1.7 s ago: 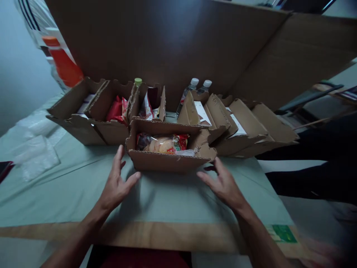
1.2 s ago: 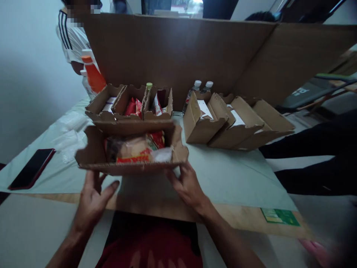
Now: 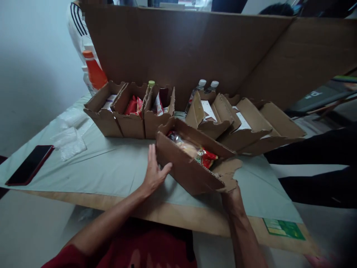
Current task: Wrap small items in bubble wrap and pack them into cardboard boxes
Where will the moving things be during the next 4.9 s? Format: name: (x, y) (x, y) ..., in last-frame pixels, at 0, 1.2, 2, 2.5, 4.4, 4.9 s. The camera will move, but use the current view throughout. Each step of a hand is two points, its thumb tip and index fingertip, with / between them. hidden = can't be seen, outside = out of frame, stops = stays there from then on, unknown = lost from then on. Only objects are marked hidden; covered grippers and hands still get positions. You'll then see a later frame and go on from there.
cardboard box with clear-wrapped snacks: (194, 159) (185, 121) (184, 108) stops
cardboard box with white and red pouch: (159, 112) (159, 112) (160, 110) (164, 149) (198, 160) (195, 141)
right hand: (210, 178)/(211, 173) (189, 143)/(191, 146) (160, 123)/(161, 110) (176, 178)/(168, 175) (202, 181)/(203, 172) unknown

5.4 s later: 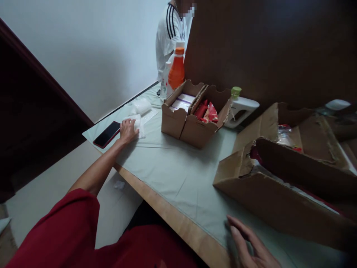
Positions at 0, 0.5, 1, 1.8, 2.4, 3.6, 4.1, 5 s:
bubble wrap sheet: (136, 127) (135, 124) (135, 126) (173, 229) (218, 222) (216, 231) (194, 206) (193, 185)
left hand: (136, 129)/(137, 122) (138, 122)/(136, 119) (139, 122)/(137, 120) (188, 213)/(167, 207) (192, 184)/(195, 181) (183, 189)/(183, 188) (199, 179)/(208, 171) (180, 191)/(185, 178)
right hand: (232, 227)/(229, 219) (204, 223)/(199, 214) (204, 226)/(198, 217) (215, 263)/(209, 232) (266, 233)/(258, 224) (261, 256)/(255, 247) (199, 245)/(190, 232) (198, 214)/(191, 203)

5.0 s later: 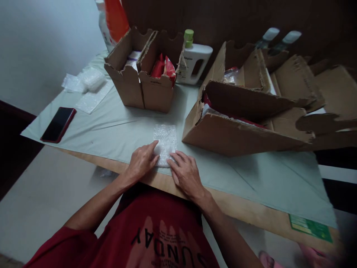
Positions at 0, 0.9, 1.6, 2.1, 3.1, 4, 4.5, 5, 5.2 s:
cardboard box with white and red pouch: (237, 121) (237, 121) (237, 121) (237, 121) (241, 125) (237, 127) (188, 126) (186, 139) (171, 133)
bubble wrap sheet: (165, 146) (163, 158) (156, 166) (174, 182) (218, 121) (189, 79) stops
left hand: (155, 155)/(157, 142) (153, 166)/(161, 158) (156, 172)/(156, 163) (170, 183)/(168, 178) (225, 134)/(227, 130) (193, 138)/(183, 111) (172, 150)/(158, 138) (163, 166)/(152, 149) (159, 169)/(143, 146)
right hand: (173, 166)/(166, 161) (167, 166)/(161, 161) (165, 171)/(160, 168) (179, 187)/(176, 183) (229, 112)/(226, 117) (286, 155)/(287, 143) (223, 156)/(222, 140) (214, 166)/(211, 153) (204, 138)/(206, 121)

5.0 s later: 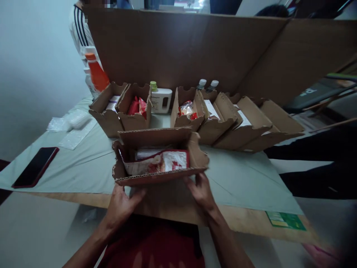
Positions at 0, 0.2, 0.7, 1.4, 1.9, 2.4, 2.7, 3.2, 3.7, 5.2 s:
cardboard box with white and red pouch: (159, 158) (146, 155) (147, 150) (154, 140) (162, 124) (162, 108) stops
cardboard box with red snack bags: (136, 107) (136, 107) (136, 107) (136, 107) (136, 107) (136, 107) (135, 109) (141, 146) (168, 162) (183, 141)
left hand: (143, 187)/(134, 172) (140, 190)/(124, 171) (150, 208)/(135, 182) (160, 204)/(152, 178) (172, 172)/(164, 149) (168, 153)/(160, 135) (134, 174)/(132, 163) (110, 180)/(98, 166) (139, 182)/(136, 169) (82, 139)/(81, 141)
right hand: (183, 177)/(182, 166) (172, 155)/(174, 141) (174, 142)/(174, 132) (176, 136)/(171, 128) (182, 142)/(175, 139) (175, 139)/(171, 137) (138, 123)/(137, 111) (163, 166)/(156, 164) (187, 193)/(191, 177) (162, 186)/(162, 186)

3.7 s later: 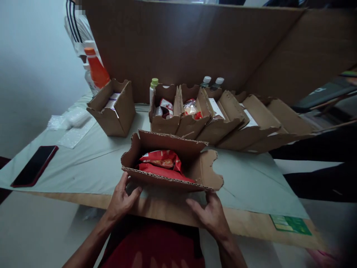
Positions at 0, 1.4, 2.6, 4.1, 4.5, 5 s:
cardboard box with red snack bags: (169, 164) (184, 140) stops
bubble wrap sheet: (76, 134) (79, 131) (178, 184) (169, 183) (167, 183) (142, 189)
left hand: (140, 183)/(137, 170) (81, 138)/(80, 140) (157, 181)/(161, 179) (153, 182)/(157, 180) (141, 178)/(139, 172) (124, 167)/(127, 154)
right hand: (189, 195)/(193, 179) (163, 188)/(162, 187) (166, 189)/(161, 179) (167, 194)/(161, 189) (192, 180)/(192, 175) (156, 211)/(152, 190)

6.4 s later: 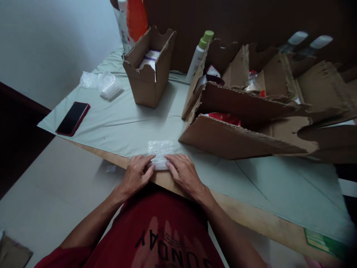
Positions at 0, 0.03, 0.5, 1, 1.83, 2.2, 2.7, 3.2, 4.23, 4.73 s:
cardboard box with red snack bags: (240, 124) (240, 124) (240, 124) (240, 124) (240, 124) (240, 124) (237, 129) (222, 128) (150, 120) (167, 104)
bubble wrap sheet: (160, 156) (160, 156) (164, 151) (185, 180) (266, 125) (268, 128) (272, 133) stops
left hand: (152, 164)/(156, 156) (151, 162)/(155, 154) (147, 158)/(146, 152) (175, 179)/(181, 181) (181, 154)/(186, 152) (184, 153)/(189, 151) (199, 145)/(189, 119) (190, 158)/(178, 130) unknown
right hand: (169, 163)/(164, 158) (170, 161)/(166, 156) (169, 158)/(165, 156) (185, 185)/(182, 169) (254, 120)/(265, 124) (250, 132)/(245, 135) (272, 156)/(272, 148) (252, 163)/(242, 158) (180, 116)/(190, 99) (191, 119)/(184, 111)

